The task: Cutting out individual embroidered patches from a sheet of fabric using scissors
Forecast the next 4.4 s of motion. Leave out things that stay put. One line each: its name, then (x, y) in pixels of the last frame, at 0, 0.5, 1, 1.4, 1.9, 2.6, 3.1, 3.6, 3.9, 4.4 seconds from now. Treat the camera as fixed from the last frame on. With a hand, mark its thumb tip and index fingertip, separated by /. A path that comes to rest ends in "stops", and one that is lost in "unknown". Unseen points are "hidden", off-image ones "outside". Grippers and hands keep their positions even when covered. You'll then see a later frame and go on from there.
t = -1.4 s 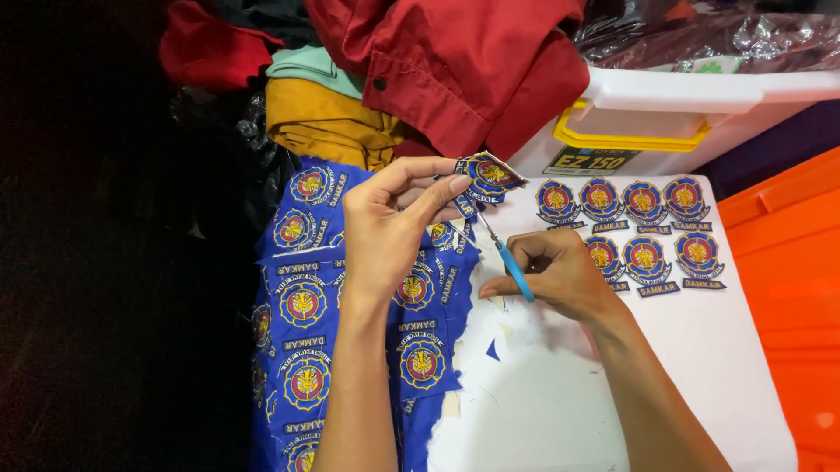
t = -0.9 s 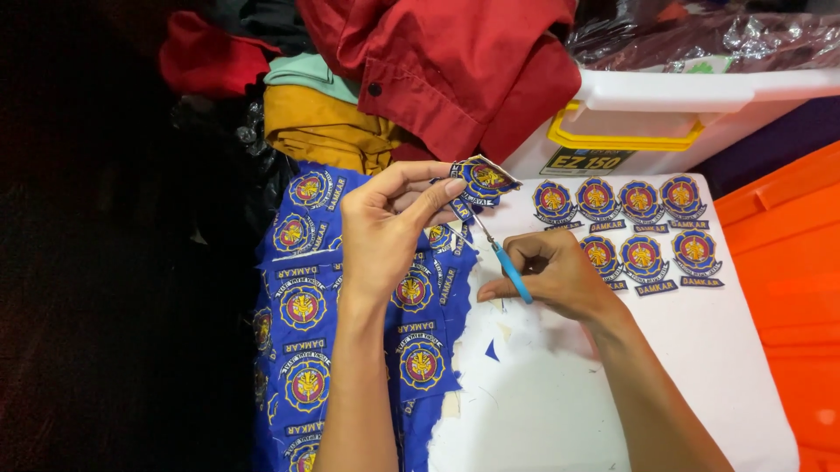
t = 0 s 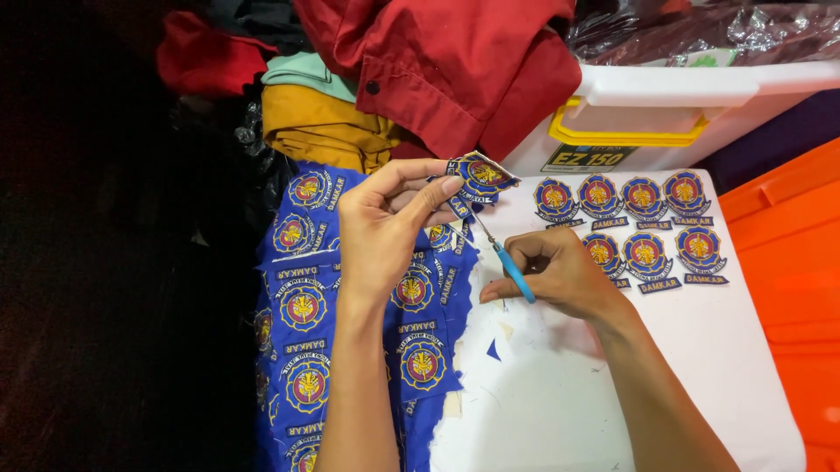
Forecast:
blue-handled scissors: (503, 256) (503, 256) (518, 264) (509, 257) stops
right hand: (485, 297)/(521, 293) (485, 295)/(520, 293) (510, 318)/(546, 303) (495, 306)/(529, 297) (496, 299)/(529, 295) (497, 303)/(530, 297) (499, 300)/(531, 296) (497, 305)/(530, 299) (499, 300)/(533, 295) (495, 300)/(526, 296)

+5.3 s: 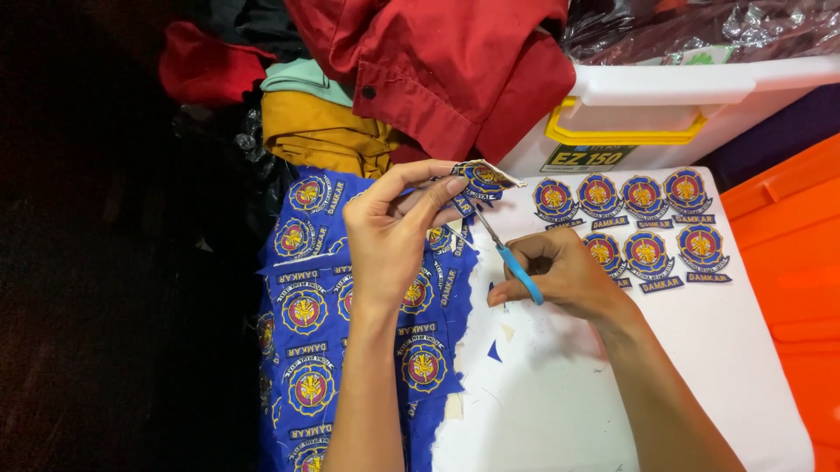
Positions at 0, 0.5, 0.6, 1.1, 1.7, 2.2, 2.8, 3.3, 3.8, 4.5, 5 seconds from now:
blue-handled scissors: (507, 254) (505, 253) (505, 252) (505, 252) (506, 253) (506, 252) (506, 251) (506, 253) (507, 253) (534, 231) (518, 232)
embroidered DAMKAR patch: (478, 186) (478, 186) (480, 186) (479, 185) (481, 186) (480, 187) (481, 187) (481, 188) (473, 182) (457, 175) (483, 190)
left hand: (457, 182)/(448, 164) (457, 182)/(448, 164) (460, 183)/(451, 165) (458, 182)/(448, 163) (461, 184)/(451, 166) (462, 184)/(448, 164) (460, 184)/(450, 165) (462, 185)/(452, 165) (455, 180)/(445, 161) (449, 187)/(428, 173) (500, 201)/(483, 172)
right hand: (492, 299)/(525, 296) (491, 300)/(522, 295) (490, 297)/(523, 294) (492, 298)/(524, 294) (491, 296)/(524, 294) (490, 296)/(524, 293) (490, 294)/(525, 292) (491, 298)/(526, 294) (493, 297)/(529, 294) (504, 273)/(520, 261) (482, 266)/(500, 254)

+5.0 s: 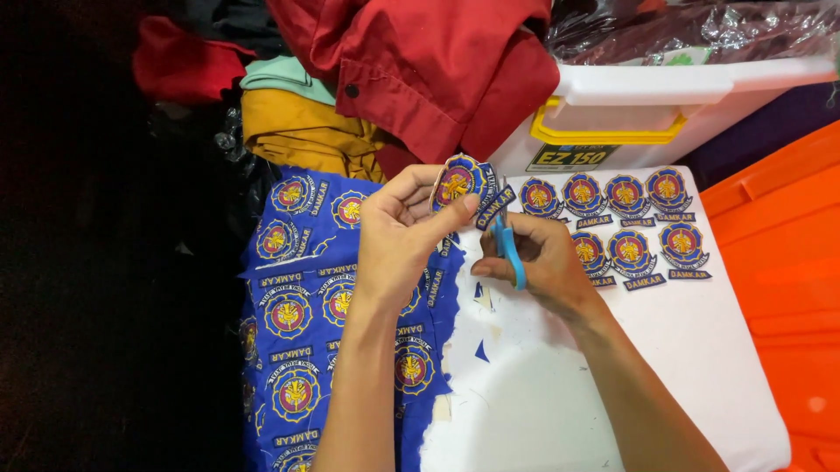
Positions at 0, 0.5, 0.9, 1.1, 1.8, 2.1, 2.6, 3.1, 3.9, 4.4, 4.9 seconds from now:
embroidered DAMKAR patch: (469, 191) (466, 201) (466, 205) (465, 206) (455, 200) (453, 200) (470, 208) (471, 210) (468, 211) stops
left hand: (485, 202)/(469, 173) (482, 199)/(469, 175) (485, 204)/(471, 182) (483, 203)/(469, 181) (476, 198)/(468, 191) (475, 198)/(465, 191) (484, 203)/(476, 186) (490, 207)/(481, 190) (485, 206)/(478, 191) stops
right hand: (468, 267)/(486, 255) (466, 283)/(491, 265) (478, 280)/(503, 267) (477, 279)/(504, 267) (479, 283)/(503, 267) (482, 283)/(506, 268) (476, 277)/(501, 264) (479, 278)/(502, 263) (475, 276)/(505, 268) (478, 270)/(515, 268) (477, 287)/(509, 272)

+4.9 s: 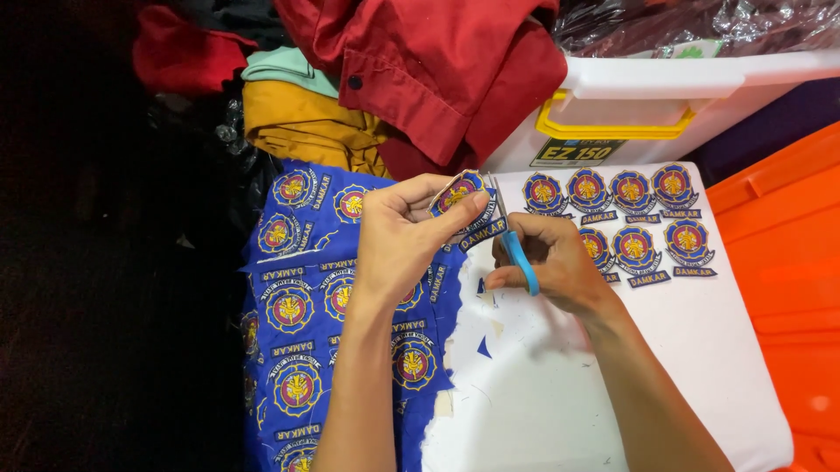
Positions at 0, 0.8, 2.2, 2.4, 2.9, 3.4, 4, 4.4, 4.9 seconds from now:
blue-handled scissors: (509, 237) (508, 237) (540, 213) (546, 215) (546, 210) (540, 209) (533, 207) (515, 209) (500, 207)
embroidered DAMKAR patch: (466, 207) (465, 209) (453, 211) (457, 212) (477, 223) (472, 195) (474, 183) (487, 203) (445, 170)
left hand: (489, 200)/(479, 187) (486, 200)/(477, 191) (481, 207)/(468, 177) (483, 209)/(473, 181) (501, 225)/(487, 194) (481, 204)/(471, 174) (475, 194)/(488, 178) (507, 198)/(505, 196) (433, 190)/(458, 159)
right hand: (480, 282)/(513, 268) (478, 280)/(512, 269) (495, 242)/(506, 236) (497, 241)/(499, 229) (499, 235)/(512, 226) (491, 240)/(513, 229) (510, 215)/(558, 223) (495, 223)/(517, 225) (493, 234)/(504, 226)

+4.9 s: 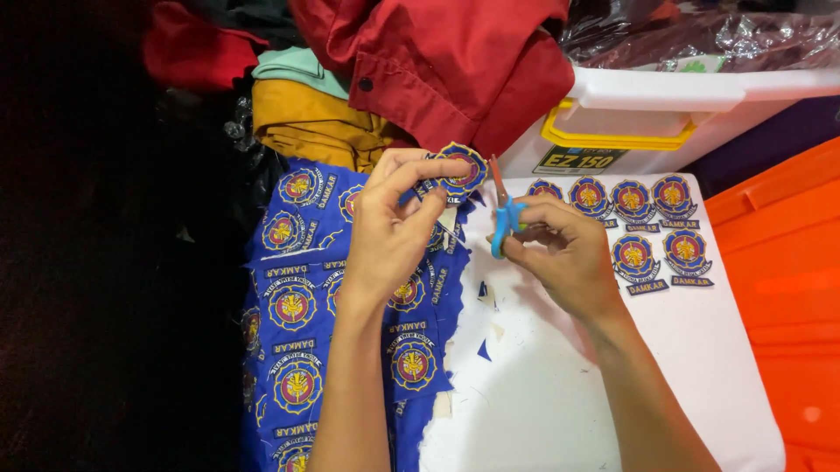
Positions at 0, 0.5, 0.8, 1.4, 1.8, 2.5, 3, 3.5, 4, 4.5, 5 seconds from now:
blue-handled scissors: (504, 211) (474, 254) (467, 256) (467, 263) (470, 257) (482, 248) (488, 247) stops
embroidered DAMKAR patch: (453, 173) (413, 159) (418, 168) (441, 173) (451, 170) (478, 173) (489, 174) stops
left hand: (440, 192)/(466, 162) (409, 170)/(392, 137) (409, 171)/(387, 126) (425, 177)/(415, 161) (434, 174)/(425, 163) (453, 176)/(444, 158) (463, 178)/(452, 163) stops
right hand: (497, 237)/(507, 230) (455, 298)/(472, 280) (454, 295)/(476, 280) (460, 306)/(476, 296) (461, 292)/(481, 290) (466, 289)/(484, 280) (472, 289)/(489, 277) stops

